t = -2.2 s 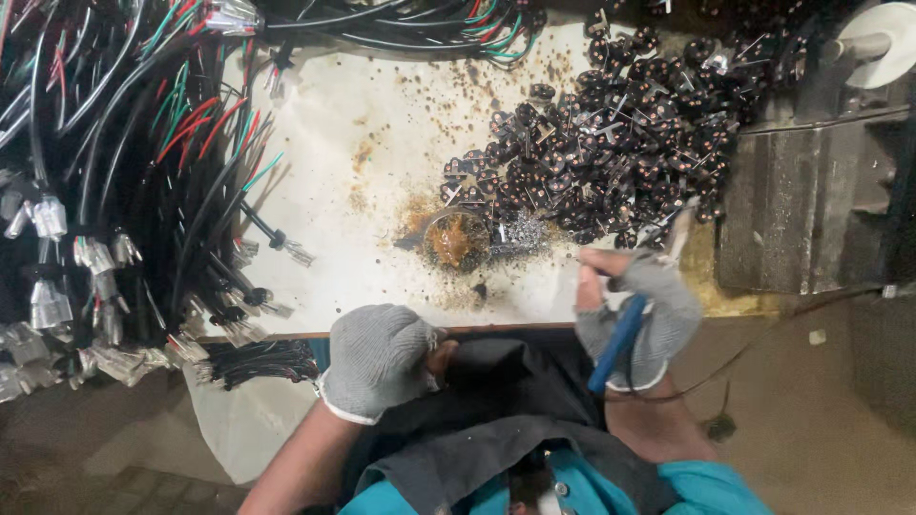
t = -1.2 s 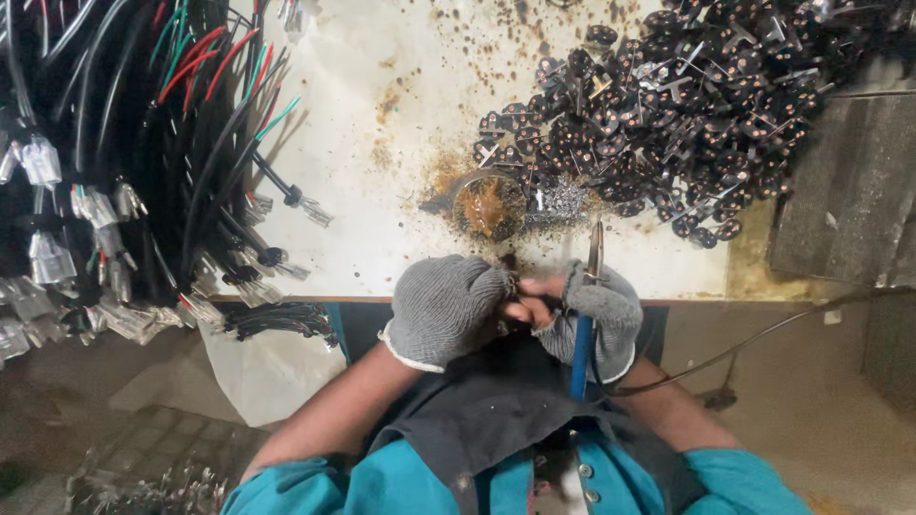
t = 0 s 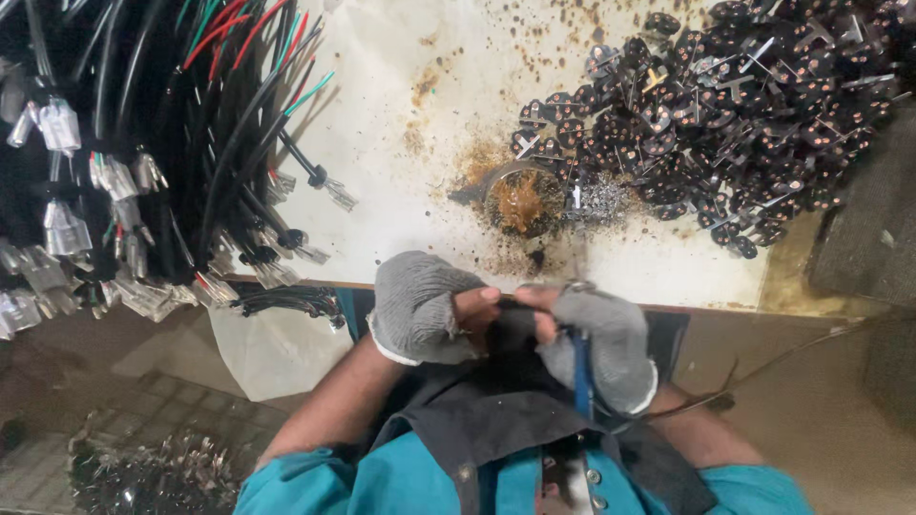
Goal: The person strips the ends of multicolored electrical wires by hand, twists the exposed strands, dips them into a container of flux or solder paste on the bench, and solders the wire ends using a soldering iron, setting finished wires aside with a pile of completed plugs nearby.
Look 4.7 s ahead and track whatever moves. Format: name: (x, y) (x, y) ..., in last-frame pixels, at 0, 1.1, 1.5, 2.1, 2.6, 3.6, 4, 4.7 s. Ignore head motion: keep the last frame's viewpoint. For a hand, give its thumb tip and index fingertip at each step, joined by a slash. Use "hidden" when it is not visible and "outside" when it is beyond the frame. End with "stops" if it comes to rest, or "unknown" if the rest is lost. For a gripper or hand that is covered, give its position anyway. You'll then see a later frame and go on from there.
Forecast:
blue-handled soldering iron: (581, 340) (599, 288) (597, 288) (599, 292) (603, 286) (602, 288) (600, 287) (623, 333)
small black contact disc: (507, 300) (539, 259) (538, 261) (539, 259) (538, 259) (538, 260) (537, 260) (537, 268)
black cable with colored wires: (250, 154) (260, 141) (116, 294) (322, 205) stops
black cable with colored wires: hidden hidden hidden hidden hidden hidden (322, 323) (493, 349)
left hand: (494, 316)/(496, 292) (262, 174)/(234, 170) outside (169, 209)/(123, 214) (200, 316)/(172, 323) (348, 296)/(339, 286) (316, 317)/(316, 306) (475, 374)/(476, 339)
right hand: (545, 297)/(533, 285) (537, 273)/(568, 267) (537, 273)/(571, 270) (539, 273)/(567, 271) (540, 273)/(562, 266) (537, 270)/(559, 266) (539, 273)/(561, 266) (543, 338)/(548, 330)

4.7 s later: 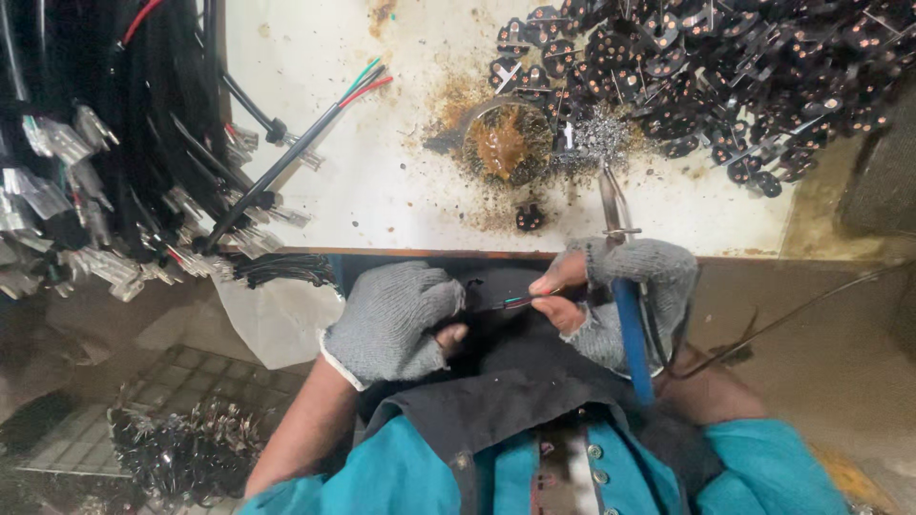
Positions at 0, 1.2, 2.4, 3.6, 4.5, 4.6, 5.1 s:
blue-handled soldering iron: (624, 283) (636, 291) (624, 284) (597, 243) (596, 305) (593, 307) (590, 311)
black cable with colored wires: (484, 308) (503, 283) (491, 291) (421, 160) (497, 229) stops
left hand: (467, 335)/(468, 298) (503, 288)/(509, 280) (523, 305)/(517, 283) (464, 164)/(443, 166) (509, 248)/(501, 225) (507, 245)/(500, 227) (507, 242)/(507, 218)
right hand: (536, 293)/(541, 285) (552, 286)/(557, 280) (545, 300)/(557, 289) (540, 232)/(564, 227) (559, 304)/(571, 268) (556, 299)/(562, 270) (558, 294)/(567, 284)

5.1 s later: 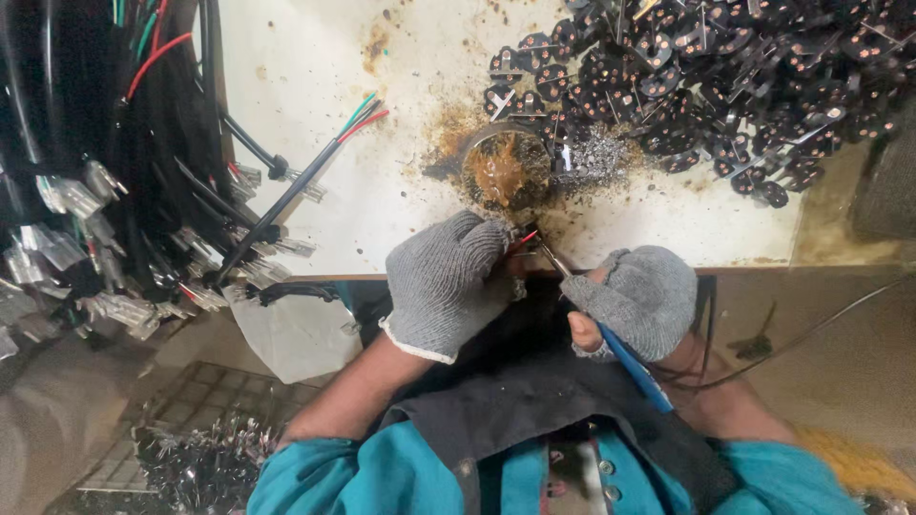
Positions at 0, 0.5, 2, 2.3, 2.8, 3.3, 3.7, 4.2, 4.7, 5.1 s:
blue-handled soldering iron: (600, 323) (585, 316) (595, 327) (583, 316) (587, 321) (618, 284) (621, 269) (619, 269) (623, 260) (653, 272)
right hand: (566, 307)/(575, 296) (559, 310)/(577, 319) (567, 311)/(569, 309) (588, 272)/(591, 304) (569, 287)/(582, 303) (553, 278)/(584, 271) (579, 242)/(579, 270) (552, 265)/(563, 259) (561, 256)/(562, 247) (566, 244)/(606, 244)

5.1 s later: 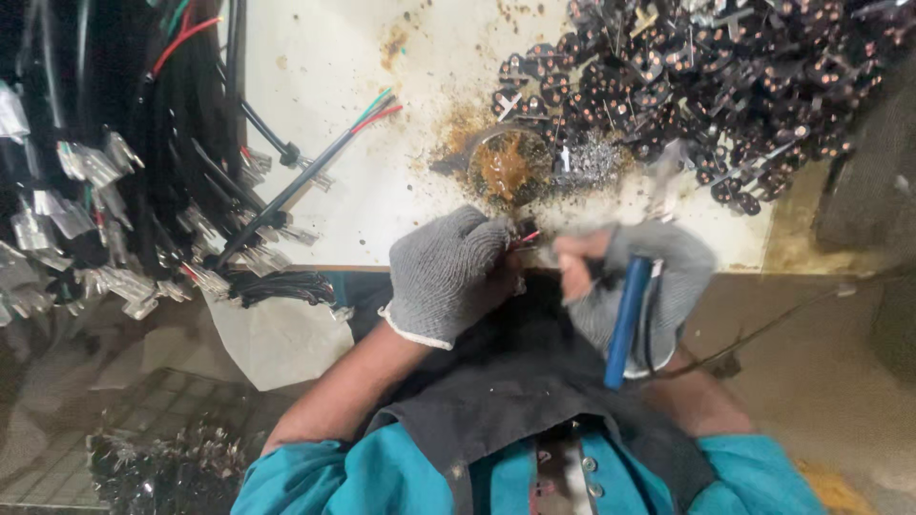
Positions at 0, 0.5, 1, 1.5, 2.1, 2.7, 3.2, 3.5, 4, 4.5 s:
blue-handled soldering iron: (638, 269) (614, 257) (622, 287) (666, 257) (643, 263) (621, 287) (572, 272) (599, 265) (587, 265) (600, 301)
small black contact disc: (524, 229) (522, 234) (519, 243) (424, 158) (430, 112) (521, 258) (531, 262) (526, 235) stops
black cable with colored wires: (508, 245) (507, 255) (505, 293) (426, 218) (428, 177) (475, 293) (507, 268) (506, 247) stops
left hand: (521, 261)/(505, 243) (514, 281)/(503, 255) (522, 308)/(511, 298) (456, 218)/(441, 227) (473, 184)/(449, 180) (498, 320)/(485, 314) (506, 283)/(502, 273) (511, 257)/(498, 249) (509, 265)/(504, 239) (513, 252)/(500, 252)
right hand: (559, 242)/(596, 243) (528, 259)/(537, 255) (544, 299)/(546, 292) (579, 242)/(587, 241) (569, 234)/(586, 237) (537, 279)/(552, 240) (530, 262)/(530, 248) (541, 257)/(551, 251) (544, 249)/(551, 247) (546, 312)/(563, 259)

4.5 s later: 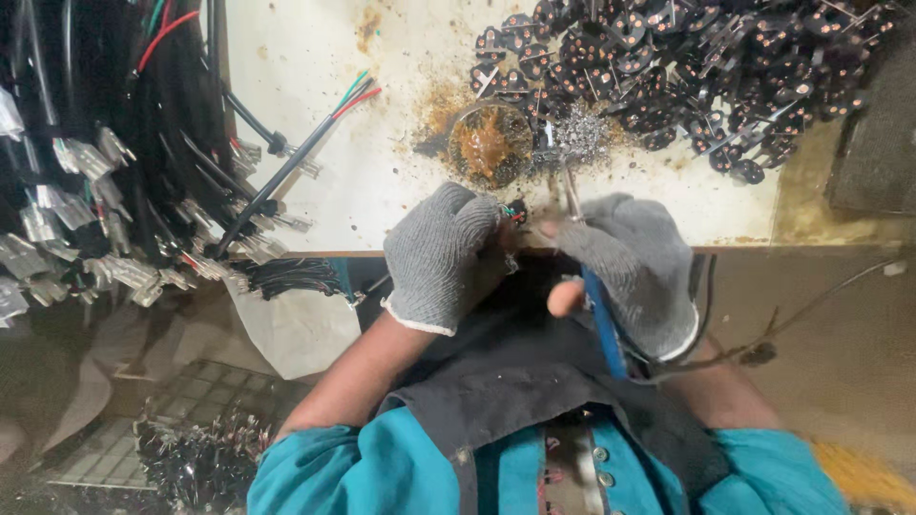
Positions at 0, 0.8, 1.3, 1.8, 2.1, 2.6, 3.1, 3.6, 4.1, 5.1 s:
blue-handled soldering iron: (591, 278) (577, 307) (576, 301) (583, 305) (578, 302) (578, 299) (613, 278) (628, 192) (652, 190) (615, 252)
left hand: (504, 232)/(491, 232) (511, 235)/(496, 230) (515, 228)/(496, 228) (514, 231)/(495, 229) (511, 231)/(499, 226) (513, 230)/(496, 230) (515, 217)/(494, 224) (512, 216)/(503, 212) (514, 217)/(500, 216) (511, 218)/(496, 223)
right hand: (536, 291)/(553, 236) (562, 305)/(556, 283) (557, 304)/(553, 279) (565, 300)/(559, 279) (560, 300)/(549, 277) (559, 297)/(546, 275) (563, 297)/(573, 260) (545, 180)/(581, 154) (576, 170)/(605, 159) (564, 230)/(568, 218)

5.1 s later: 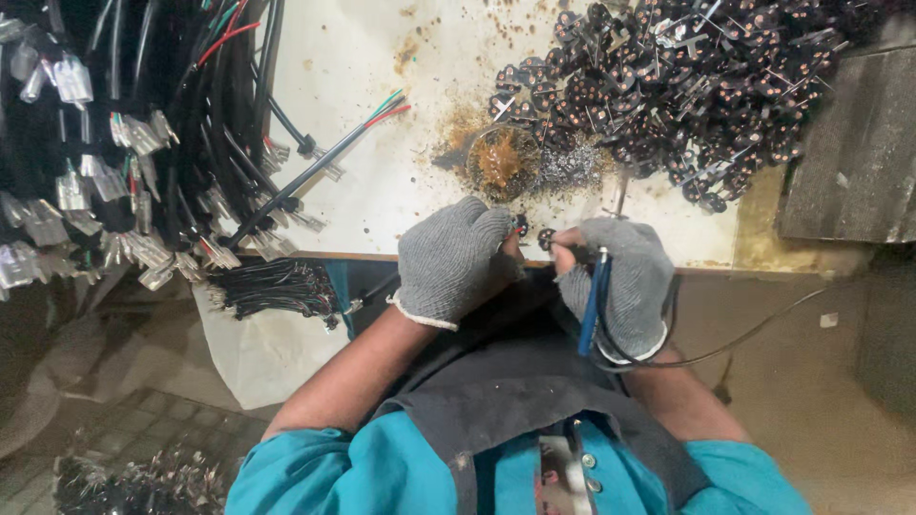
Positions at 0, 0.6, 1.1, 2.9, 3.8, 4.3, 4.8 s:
blue-handled soldering iron: (603, 269) (593, 219) (581, 248) (609, 245) (617, 238) (611, 246) (581, 249)
small black contact disc: (547, 239) (551, 198) (552, 208) (554, 207) (558, 205) (557, 205) (544, 197)
left hand: (510, 236)/(496, 239) (509, 237)/(500, 236) (512, 235)/(497, 237) outside unknown
right hand: (557, 249)/(561, 238) (556, 208)/(577, 194) (546, 229)/(558, 222) (553, 225)/(578, 219) (563, 219)/(598, 211) (559, 221)/(578, 216) (561, 236)/(556, 227)

